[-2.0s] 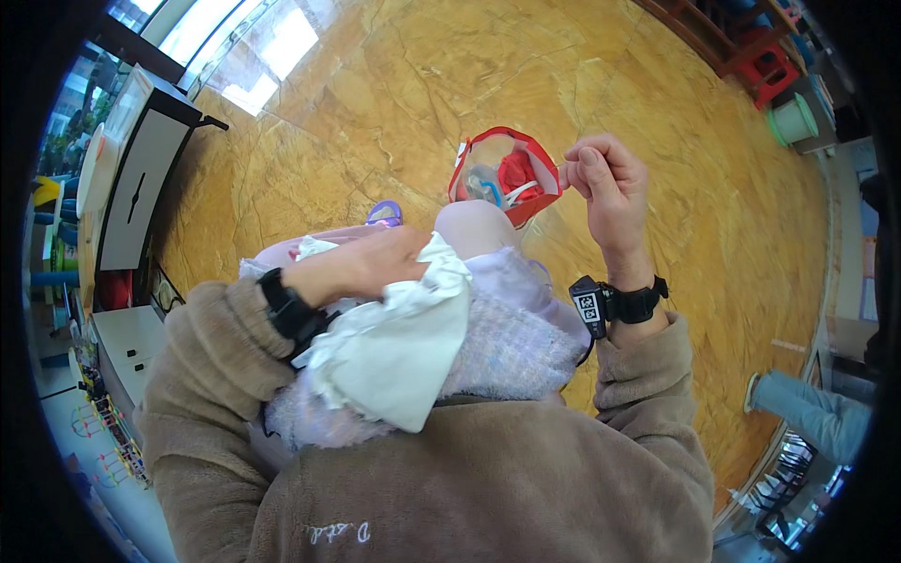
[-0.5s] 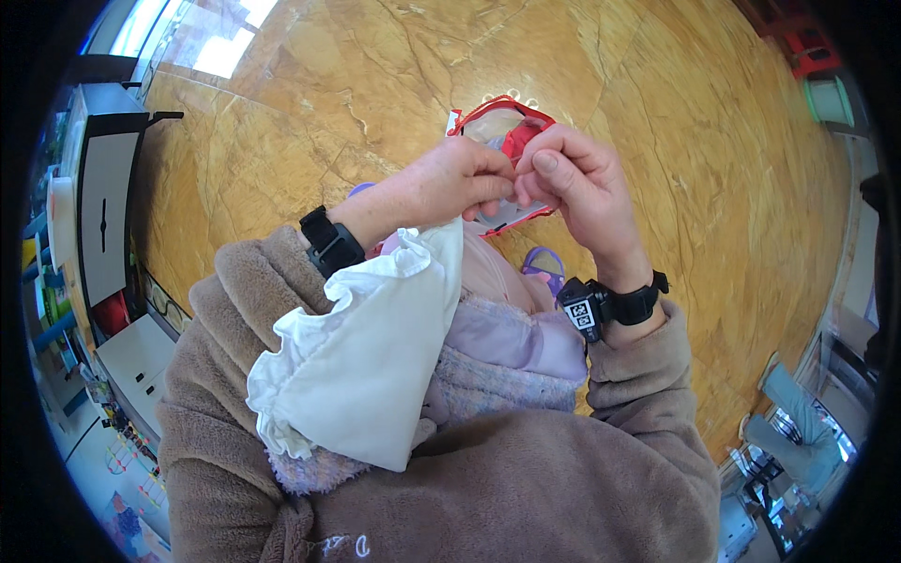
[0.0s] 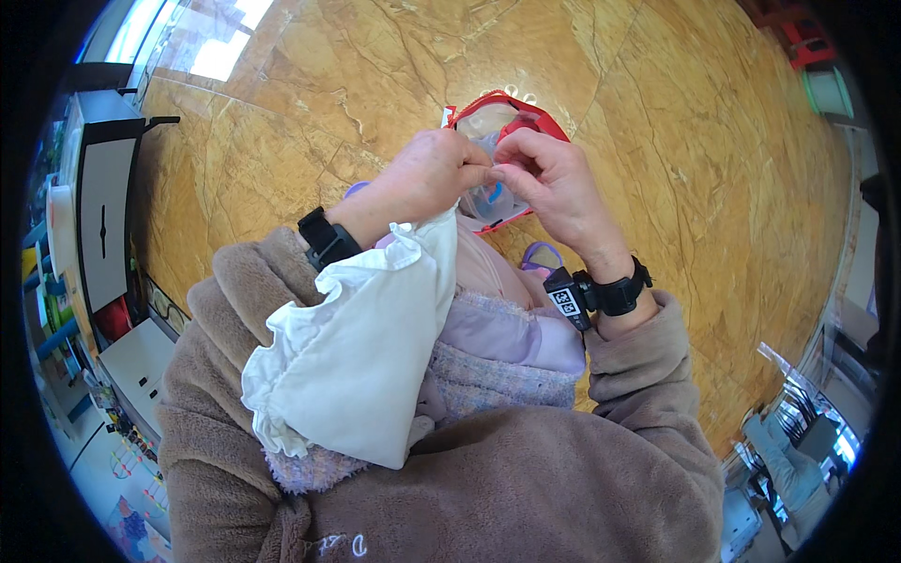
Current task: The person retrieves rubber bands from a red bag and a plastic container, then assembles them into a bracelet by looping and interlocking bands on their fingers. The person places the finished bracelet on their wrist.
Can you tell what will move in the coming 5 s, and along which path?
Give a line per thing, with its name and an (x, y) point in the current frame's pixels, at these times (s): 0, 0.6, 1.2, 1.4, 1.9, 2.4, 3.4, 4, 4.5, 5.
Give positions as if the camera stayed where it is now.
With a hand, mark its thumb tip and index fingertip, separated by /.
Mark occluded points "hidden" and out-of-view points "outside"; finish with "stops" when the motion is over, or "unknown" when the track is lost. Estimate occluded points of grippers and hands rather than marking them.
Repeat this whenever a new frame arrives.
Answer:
lavender tweed garment with white ruffled collar: (415, 359) (421, 356) (428, 350) (428, 350) (430, 350) (429, 356) (474, 342) stops
sewing needle: (490, 167) (499, 166) (501, 164) (499, 166) (519, 156) (516, 166) (651, 212) (671, 333) (546, 192) (542, 178)
clear plastic sewing box with blue handle: (491, 196) (491, 196) (491, 196) (491, 196) (491, 196) (491, 196) (491, 196) (491, 196) (498, 178) (498, 181)
left hand: (494, 179)/(483, 178) (494, 185)/(484, 182) (501, 182)/(491, 169) (503, 182)/(487, 175) (503, 167)/(487, 162) (506, 174)/(488, 166) (447, 156)/(453, 140) (430, 166)/(443, 126) (446, 174)/(455, 143) (453, 183)/(466, 153)
right hand: (501, 170)/(506, 166) (503, 168)/(510, 174) (504, 162)/(504, 172) (502, 166)/(504, 175) (531, 142)/(526, 154) (535, 146)/(517, 166) (653, 228)/(646, 226) (673, 337)/(670, 336) (558, 204)/(560, 201) (552, 186)/(553, 179)

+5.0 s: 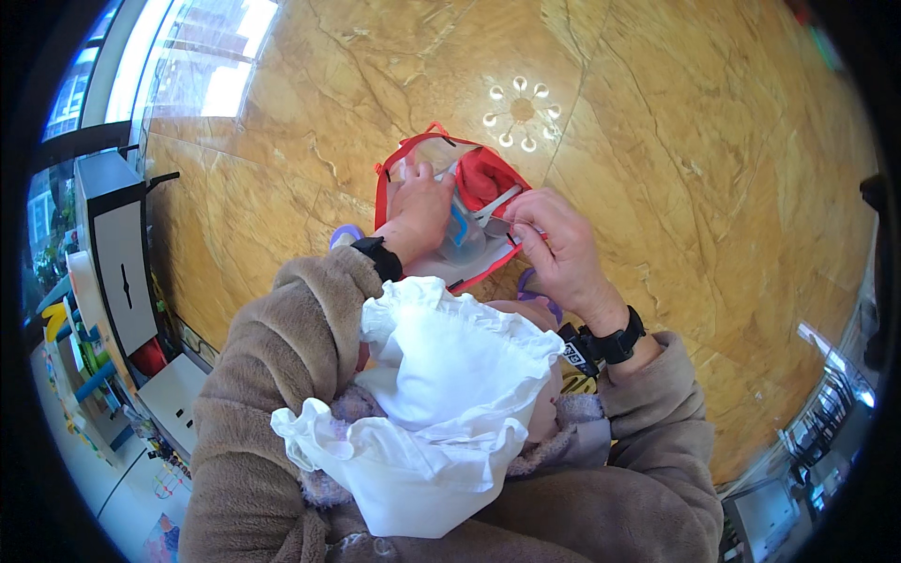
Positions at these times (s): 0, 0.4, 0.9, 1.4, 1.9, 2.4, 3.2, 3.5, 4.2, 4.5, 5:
sewing needle: (504, 222) (523, 224) (581, 191) (567, 204) (557, 205) (546, 211) (460, 273) (450, 257) hidden hidden hidden
clear plastic sewing box with blue handle: (459, 228) (457, 229) (458, 231) (459, 229) (451, 223) (457, 216) (451, 222) (444, 217) (446, 223) (457, 226) (461, 228)
left hand: (434, 218)/(444, 183) (438, 218)/(448, 184) (440, 218)/(444, 186) (437, 214)/(444, 187) (428, 217)/(414, 187) (431, 211)/(430, 186) (428, 185)/(451, 168) (432, 184)/(454, 167) (437, 183)/(458, 169) (437, 186)/(458, 171) (442, 203)/(444, 186)
right hand: (517, 229)/(518, 222) (529, 223)/(525, 225) (587, 198)/(578, 202) (579, 202)/(567, 208) (577, 205)/(563, 212) (559, 215)/(553, 218) (479, 277)/(477, 272) (464, 257)/(462, 255) (464, 247)/(456, 243) (487, 267)/(494, 259) (542, 241)/(527, 225)

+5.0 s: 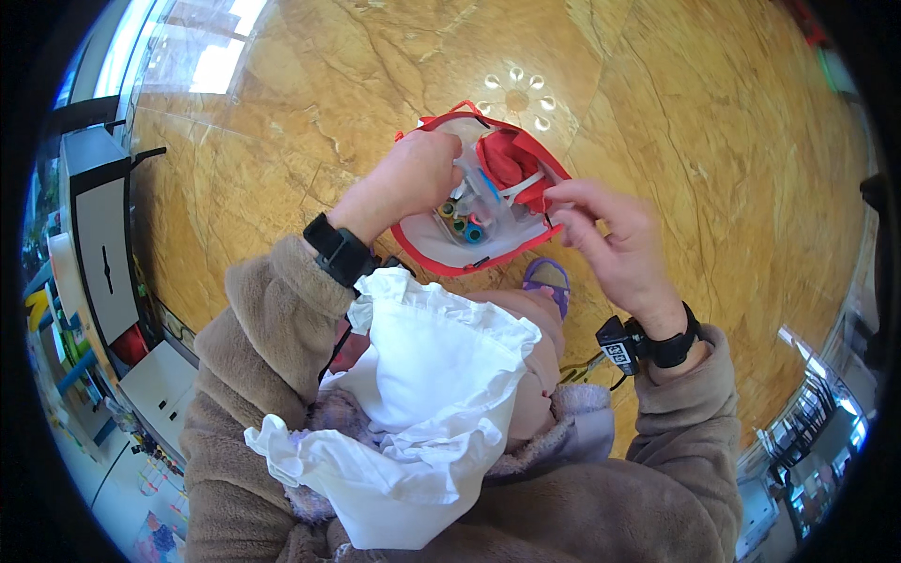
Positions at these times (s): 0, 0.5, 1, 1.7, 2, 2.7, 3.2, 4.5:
lavender tweed garment with white ruffled collar: (415, 415) (415, 415) (415, 415) (415, 415) (415, 415) (333, 377) (327, 375) (369, 397)
left hand: (451, 174)/(453, 157) (454, 227)/(468, 208) (419, 137)/(406, 147) (221, 270)/(246, 155) (159, 517)/(121, 398) (273, 458)/(218, 426) (258, 426)/(220, 397) (248, 461)/(234, 428)
right hand: (567, 216)/(552, 197) (667, 231)/(631, 194) (628, 285)/(642, 291) (678, 392)/(669, 368) (682, 425)/(669, 373) (518, 381)/(492, 345) (570, 392)/(555, 361) (554, 497)/(542, 447)

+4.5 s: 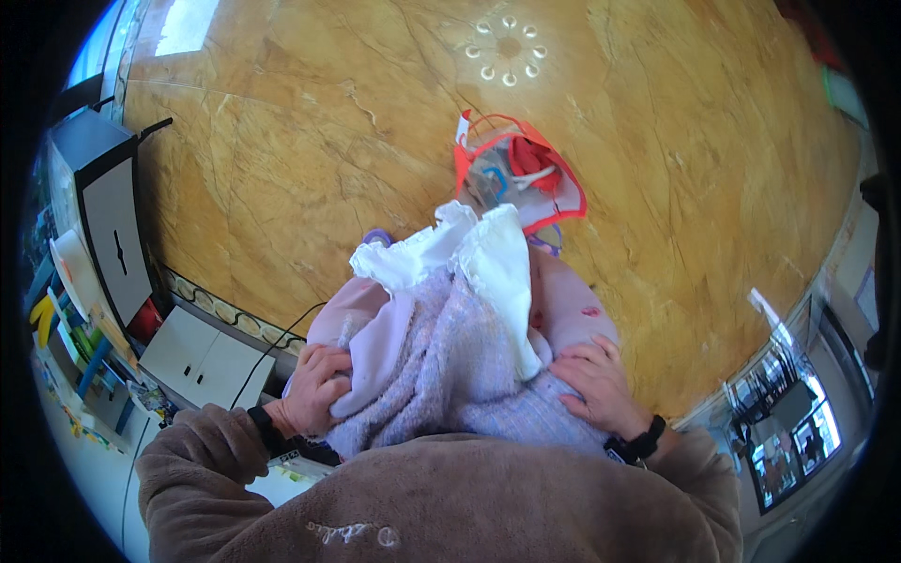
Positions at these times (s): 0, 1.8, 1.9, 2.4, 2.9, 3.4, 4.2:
lavender tweed garment with white ruffled collar: (443, 345) (371, 381) (369, 377) (364, 389) (354, 391) outside (793, 528)
red fabric bag: (518, 177) (498, 184) (494, 184) (477, 182) stops
left hand: (354, 409)/(350, 386) (305, 521)/(307, 498) (303, 520)/(305, 498) (315, 520)/(321, 501) (260, 519)/(265, 494) unknown
right hand: (561, 400)/(554, 369) (529, 226)/(532, 198) (531, 227)/(530, 198) (468, 369)/(453, 334) (487, 484)/(486, 455) (653, 540)/(652, 516) unknown

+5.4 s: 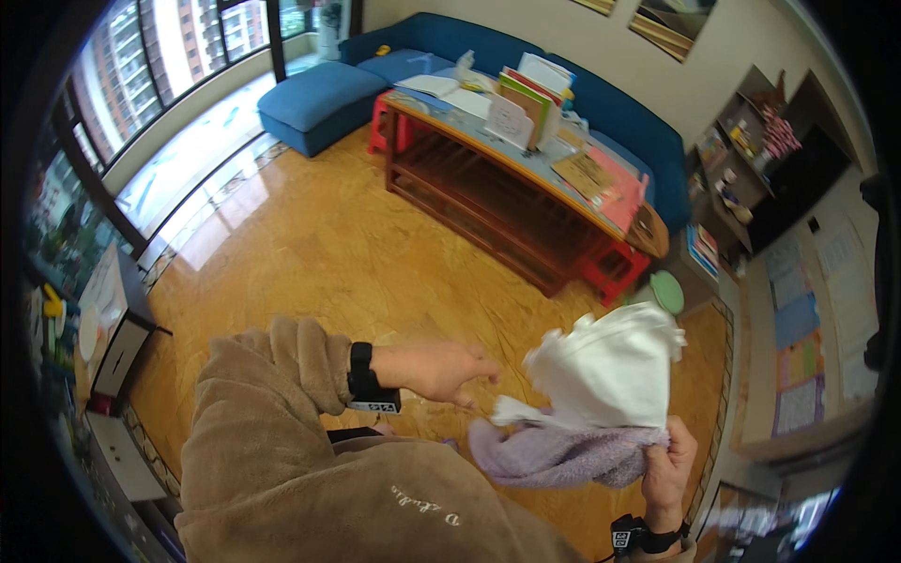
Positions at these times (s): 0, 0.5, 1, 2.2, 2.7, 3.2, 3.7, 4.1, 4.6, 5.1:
lavender tweed garment with white ruffled collar: (591, 415) (539, 293) (397, 170) (287, 68) (282, 80) hidden hidden hidden hidden hidden
left hand: (467, 405)/(490, 379) (315, 384)/(314, 374) (259, 315)/(266, 315) (217, 132)/(219, 153) (231, 105)/(241, 125) (251, 130)/(262, 145) (220, 192)/(228, 204) (180, 248)/(186, 256) (139, 343)/(149, 349) (128, 433)/(139, 435)
right hand: (654, 438)/(650, 425) (576, 243)/(568, 234) (424, 106)/(433, 105) (303, 26)/(303, 28) (280, 49)/(281, 51) (215, 122)/(214, 129) (170, 186)/(171, 194) (120, 252)/(124, 258) (96, 360)/(102, 367) (85, 433)/(92, 440)

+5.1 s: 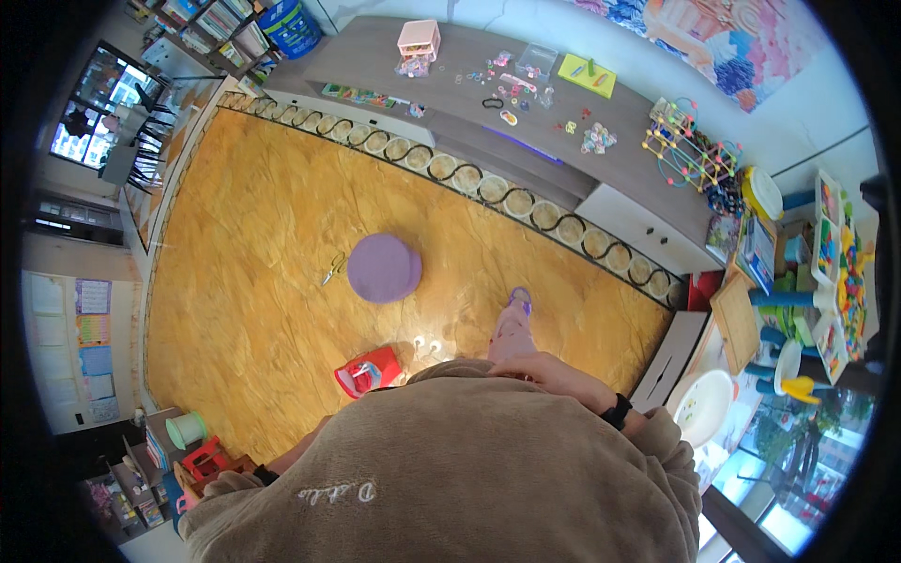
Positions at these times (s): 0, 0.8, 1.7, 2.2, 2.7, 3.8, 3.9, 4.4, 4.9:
left hand: (374, 431)/(384, 420) (323, 225)/(334, 234) (353, 180)/(363, 180) (313, 179)/(315, 187) (280, 208)/(280, 217) (303, 240)/(300, 244) (303, 244)/(300, 247) (321, 219)/(317, 222) (315, 97)/(318, 89)
right hand: (508, 388)/(490, 379) (476, 135)/(473, 137) (447, 171)/(446, 171) (430, 230)/(433, 232) (402, 283)/(405, 292) (419, 333)/(417, 339) (422, 339)/(420, 345) (499, 284)/(497, 287) (479, 137)/(485, 130)

